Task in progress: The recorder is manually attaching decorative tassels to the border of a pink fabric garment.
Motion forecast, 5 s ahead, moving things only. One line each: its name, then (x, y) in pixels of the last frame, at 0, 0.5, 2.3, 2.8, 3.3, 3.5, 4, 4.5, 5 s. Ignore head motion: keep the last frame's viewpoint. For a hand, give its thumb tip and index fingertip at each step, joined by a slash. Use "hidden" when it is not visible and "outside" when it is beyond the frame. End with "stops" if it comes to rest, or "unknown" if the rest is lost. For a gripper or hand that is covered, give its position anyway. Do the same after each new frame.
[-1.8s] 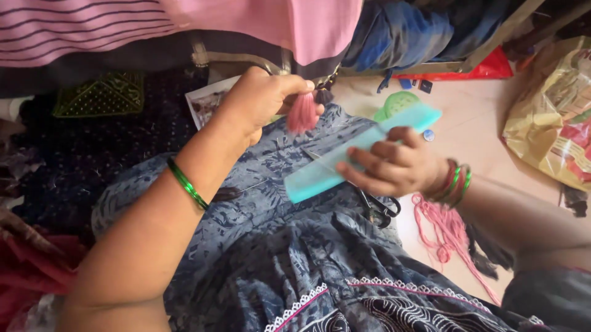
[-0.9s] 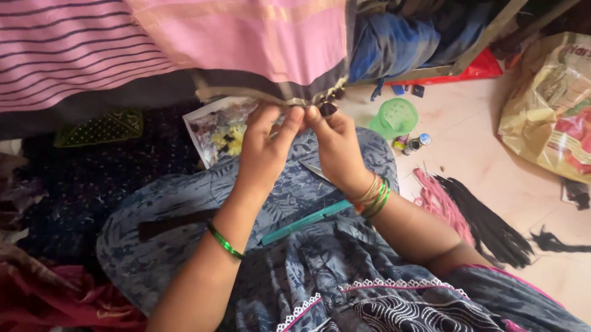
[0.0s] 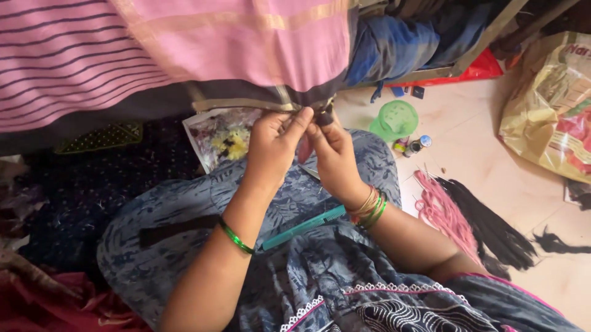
pink fabric garment with dark border: (249, 46) (258, 44) (241, 33) (247, 49) (249, 47) (242, 48) (242, 52) (245, 60) (245, 60)
pink tassel thread bunch: (305, 148) hidden (294, 140) (307, 136) (315, 131) (301, 132) (314, 136) (312, 133) (309, 130)
thin gold thread: hidden hidden hidden (396, 21) hidden hidden hidden (300, 155) (313, 156)
left hand: (308, 113)/(314, 122) (312, 130)/(306, 123) (305, 116)/(304, 117) (311, 120)/(314, 122) (307, 117)/(314, 119) (290, 112)/(299, 114) (305, 115)/(314, 116) (302, 115)/(314, 116) (297, 113)/(308, 113)
right hand: (311, 126)/(304, 137) (317, 103)/(309, 117) unknown

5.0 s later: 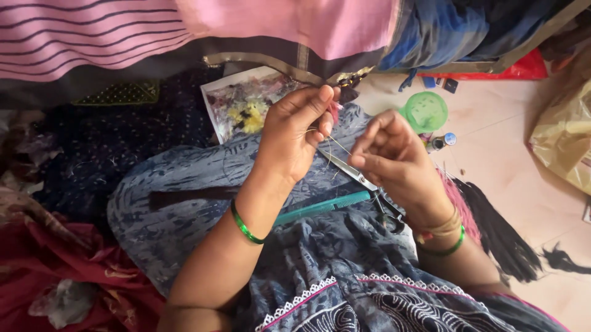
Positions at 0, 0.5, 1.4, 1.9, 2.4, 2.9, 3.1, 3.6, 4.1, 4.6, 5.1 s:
pink fabric garment with dark border: (275, 28) (277, 11) outside outside (286, 2) outside outside outside (271, 1) (276, 11) (279, 14)
pink tassel thread bunch: (333, 112) (325, 118) hidden hidden hidden hidden (293, 95) (302, 95) (311, 95) (321, 95) (327, 110)
thin gold thread: (334, 140) (319, 141) hidden hidden (327, 90) (323, 96) (321, 98) (317, 103) hidden hidden hidden
left hand: (323, 92)/(334, 94) (323, 98)/(327, 108) (309, 85)/(314, 82) (324, 90)/(323, 91) (316, 90)/(318, 88) (300, 83)/(307, 68) (309, 85)/(305, 86) (309, 96)/(307, 90) (306, 88)/(302, 84) (322, 98)/(312, 96) (321, 101)/(315, 103)
right hand: (360, 158)/(373, 134) (338, 149)/(335, 143) (297, 66)/(297, 57) (328, 62)/(331, 54) (354, 108)/(345, 103) (312, 61)/(311, 50) (309, 72)/(298, 54) (354, 116)/(330, 112) (305, 77)/(303, 68) (333, 87)/(329, 86) (328, 90)/(327, 92)

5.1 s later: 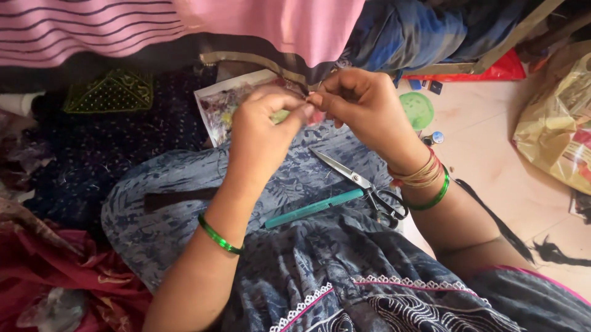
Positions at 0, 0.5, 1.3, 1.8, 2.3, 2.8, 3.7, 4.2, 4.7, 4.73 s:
pink fabric garment with dark border: (263, 23) (263, 5) (259, 11) (268, 12) (262, 18) (258, 17) (262, 20) stops
thin gold thread: hidden hidden hidden hidden (314, 103) (305, 101) (326, 96) (322, 109) stops
left hand: (309, 108)/(303, 110) (314, 108)/(311, 108) (321, 116)/(316, 107) (315, 117)/(314, 118) (312, 116)/(310, 117) (307, 113)/(303, 112) (314, 123)/(318, 121) (328, 129)/(326, 116) (329, 104)/(329, 102) (327, 107)/(326, 106)
right hand: (315, 97)/(315, 98) (320, 101)/(324, 99) (330, 121)/(331, 115) (329, 112)/(319, 92) (326, 105)/(324, 98) (317, 102)/(314, 82) (339, 77)/(340, 75) (326, 128)/(329, 116) (344, 109)/(348, 99) (344, 109)/(347, 99)

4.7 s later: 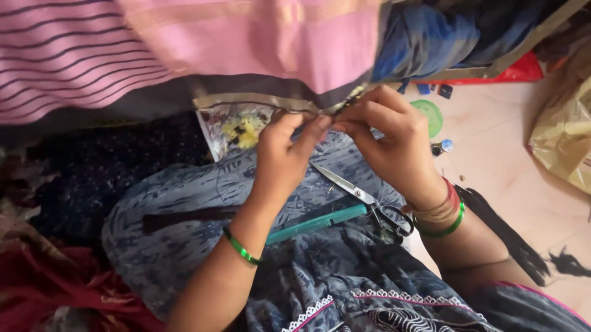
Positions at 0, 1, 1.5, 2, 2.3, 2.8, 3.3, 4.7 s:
pink tassel thread bunch: (312, 126) (309, 135) (320, 129) (309, 133) (303, 136) hidden hidden (299, 109)
thin gold thread: (320, 120) (319, 117) (319, 115) (309, 104) (303, 97) (317, 111) hidden hidden
left hand: (326, 120)/(325, 118) (306, 119)/(298, 111) (301, 116)/(295, 119) (328, 113)/(323, 113) (301, 114)/(303, 116) (312, 120)/(307, 119) (321, 128)/(316, 127) (305, 126)/(303, 124)
right hand: (341, 122)/(344, 113) (341, 117)/(335, 111) (358, 120)/(335, 113) (343, 106)/(340, 98) (315, 113)/(315, 94) (330, 116)/(320, 103) (362, 114)/(365, 96) (365, 214)/(359, 201)

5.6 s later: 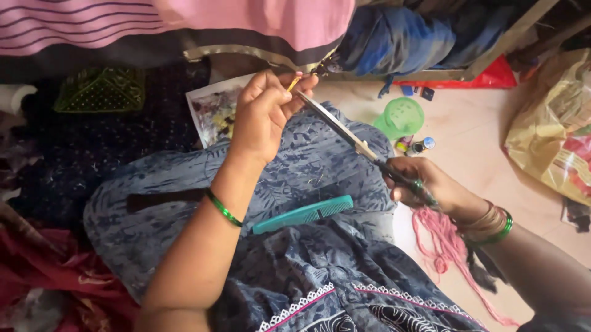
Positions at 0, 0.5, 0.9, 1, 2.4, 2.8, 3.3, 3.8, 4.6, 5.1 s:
black-handled scissors: (368, 152) (378, 145) (387, 111) (385, 108) (331, 187) (334, 184) stops
pink fabric garment with dark border: (254, 20) (257, 20) (251, 17) (253, 18) (271, 22) (271, 22) (271, 21) (259, 24) (235, 43) (235, 43)
pink tassel thread bunch: (294, 95) (293, 97) (298, 94) (297, 95) (278, 114) (268, 112) (409, 117) (385, 148) (392, 151) (410, 151)
left hand: (284, 93)/(281, 93) (293, 69)/(292, 67) (299, 78)/(306, 82) (299, 80)/(305, 82) (265, 94)/(273, 91) (245, 94)/(254, 92) (325, 66)/(326, 86) (303, 65)/(308, 86) (279, 140)/(272, 125) (304, 133)/(311, 132)
right hand: (391, 198)/(393, 191) (393, 190)/(403, 182) (407, 162)/(425, 138) (402, 156)/(422, 131) (368, 210)/(354, 194) (298, 141)/(288, 136) (435, 118)/(437, 120) (384, 152)/(387, 153) (399, 148)/(403, 150) (422, 154)/(427, 156)

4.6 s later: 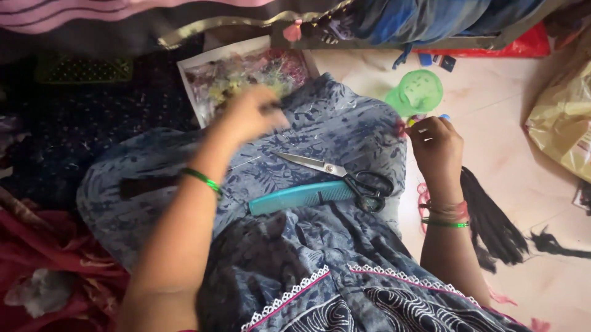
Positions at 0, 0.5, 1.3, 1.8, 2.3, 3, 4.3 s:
teal plastic comb: (302, 197) (302, 197) (302, 197) (302, 197) (302, 197) (302, 197) (333, 124)
black-handled scissors: (334, 170) (334, 170) (334, 170) (334, 170) (334, 170) (333, 200) (335, 203)
pink tassel thread bunch: (404, 130) (424, 130) (409, 124) (390, 138) (306, 136) (250, 121) (230, 109)
left hand: (281, 119)/(273, 103) (308, 111)/(315, 110) (325, 150)/(323, 148) (322, 129)/(321, 117) (310, 120)/(313, 113) (251, 99)/(253, 91) (210, 90)/(211, 88)
right hand: (411, 127)/(416, 129) (437, 134)/(443, 136) (421, 122)/(429, 122) (399, 135)/(404, 134) (346, 147)/(352, 130) (341, 196)/(331, 174) (368, 145)/(367, 140)

